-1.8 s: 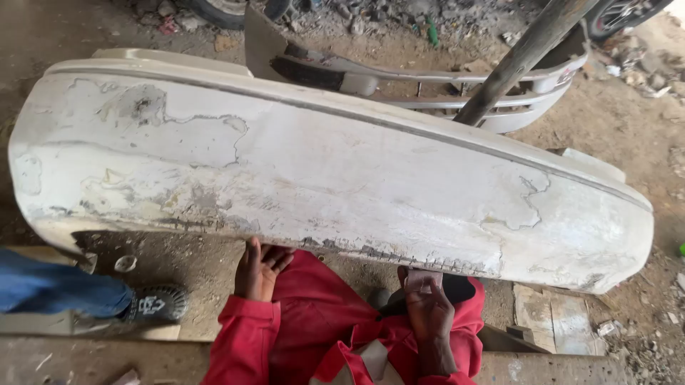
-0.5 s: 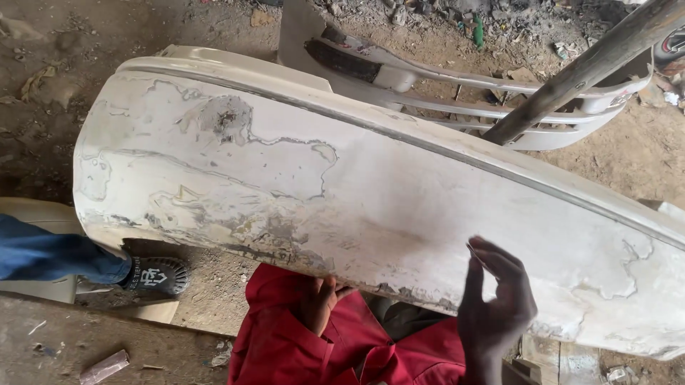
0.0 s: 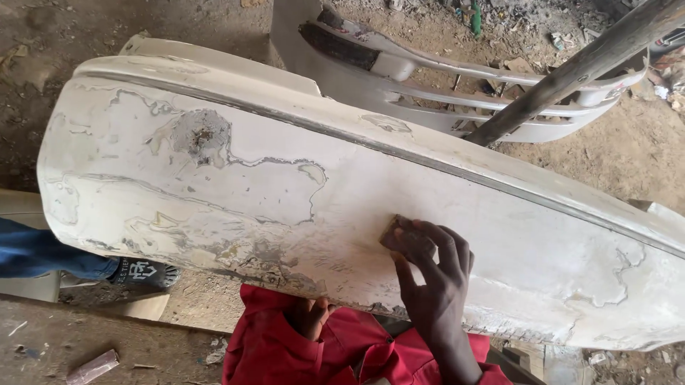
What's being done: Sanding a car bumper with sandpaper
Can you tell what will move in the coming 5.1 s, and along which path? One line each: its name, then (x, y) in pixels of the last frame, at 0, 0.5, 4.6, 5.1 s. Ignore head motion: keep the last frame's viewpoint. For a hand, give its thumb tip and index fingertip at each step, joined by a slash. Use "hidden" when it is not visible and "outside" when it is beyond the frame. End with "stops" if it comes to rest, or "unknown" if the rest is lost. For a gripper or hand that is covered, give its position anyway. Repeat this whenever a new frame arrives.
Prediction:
folded brown sandpaper piece: (394, 233) (400, 181) (415, 169) (412, 162)
right hand: (395, 250)/(399, 236) (398, 195)/(400, 183) (415, 183)/(416, 174) (413, 174)/(413, 167)

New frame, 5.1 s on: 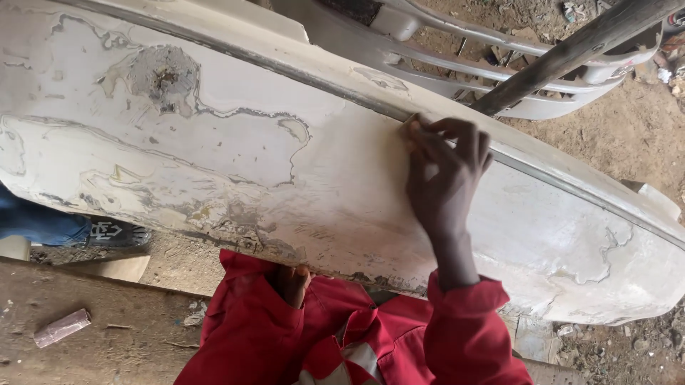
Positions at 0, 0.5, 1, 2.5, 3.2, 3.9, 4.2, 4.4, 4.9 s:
white car bumper with grey strip: hidden (404, 188) (413, 197) (404, 186) (412, 188) (388, 195) (390, 197) (389, 195) (386, 192)
folded brown sandpaper piece: (411, 128) (365, 182) (376, 161) (390, 165) (391, 169) (354, 154) (408, 191) (385, 138) (365, 134)
right hand: (410, 141)/(411, 133) (363, 200)/(363, 183) (380, 189)/(380, 161) (498, 143)/(502, 134) (495, 117)/(488, 127) (525, 175)/(535, 160) stops

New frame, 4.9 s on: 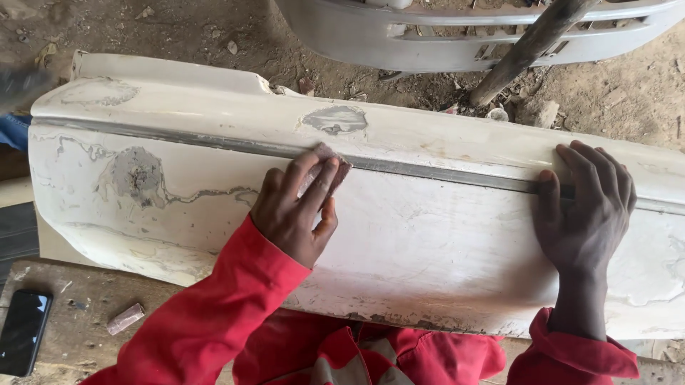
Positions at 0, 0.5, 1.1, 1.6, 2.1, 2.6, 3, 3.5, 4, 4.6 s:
folded brown sandpaper piece: (332, 168) (341, 175) (364, 208) (366, 206) (355, 198) (348, 181) (353, 177) (360, 236) (352, 250) (357, 246)
left hand: (320, 199)/(333, 162) (334, 206)/(339, 173) (366, 235)/(374, 209) (369, 231)/(374, 203) (354, 231)/(361, 200) (347, 206)/(352, 184) (352, 194)/(359, 179) (350, 265)/(365, 241) (354, 293)/(360, 258) (363, 290)/(363, 252)

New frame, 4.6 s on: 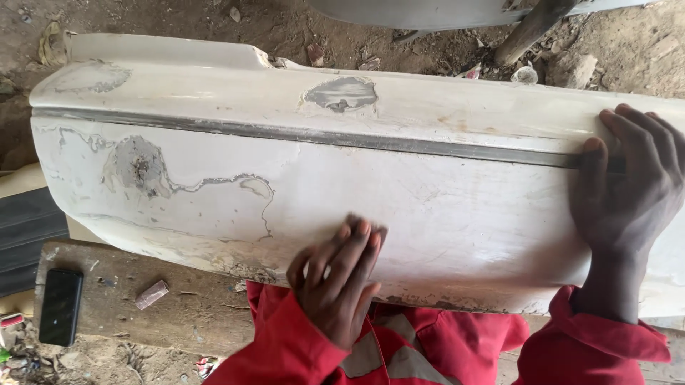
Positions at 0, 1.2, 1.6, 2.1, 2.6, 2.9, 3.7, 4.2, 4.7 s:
folded brown sandpaper piece: (367, 231) (378, 204) (362, 241) (380, 207) (397, 200) (336, 164) (426, 196) (428, 188) (413, 184)
left hand: (374, 278)/(375, 238) (368, 218)/(371, 188) (381, 286)/(371, 239) (380, 237)/(387, 202) (410, 231)/(395, 187) (356, 178)/(326, 137) (442, 218)/(423, 173) (441, 208)/(421, 163) (426, 205)/(409, 165)

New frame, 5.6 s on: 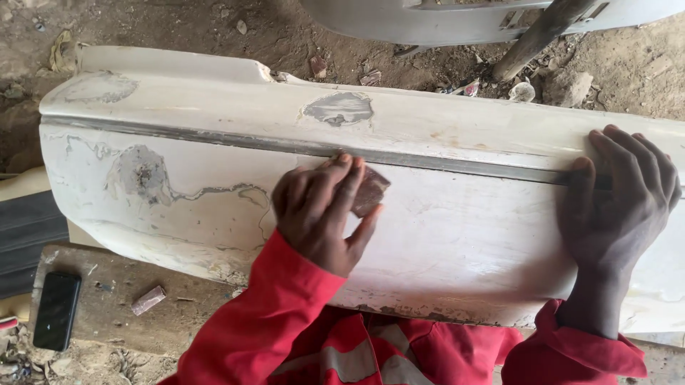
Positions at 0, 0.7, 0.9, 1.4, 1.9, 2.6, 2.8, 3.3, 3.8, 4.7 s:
folded brown sandpaper piece: (367, 189) (390, 197) (462, 195) (439, 182) (398, 188) (440, 186) (382, 187) (426, 196) (431, 204) (313, 172)
left hand: (379, 204)/(359, 163) (403, 220)/(389, 176) (470, 220)/(461, 169) (452, 201)/(433, 154) (404, 192)/(412, 178) (449, 206)/(436, 156) (394, 203)/(383, 174) (433, 216)/(424, 174) (436, 225)/(427, 180) (321, 184)/(302, 145)

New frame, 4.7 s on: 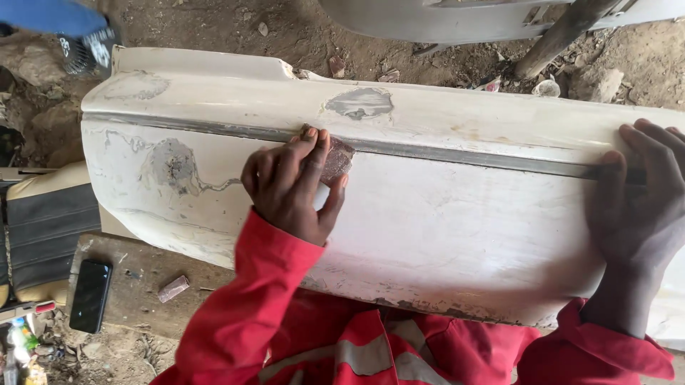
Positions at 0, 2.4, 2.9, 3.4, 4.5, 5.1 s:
folded brown sandpaper piece: (334, 161) (388, 203) (391, 213) (416, 235) (418, 228) (430, 240)
left hand: (342, 173)/(325, 135) (392, 228)/(402, 206) (392, 247)/(407, 220) (417, 284)/(432, 244) (443, 294)/(435, 235) (464, 311)/(451, 250)

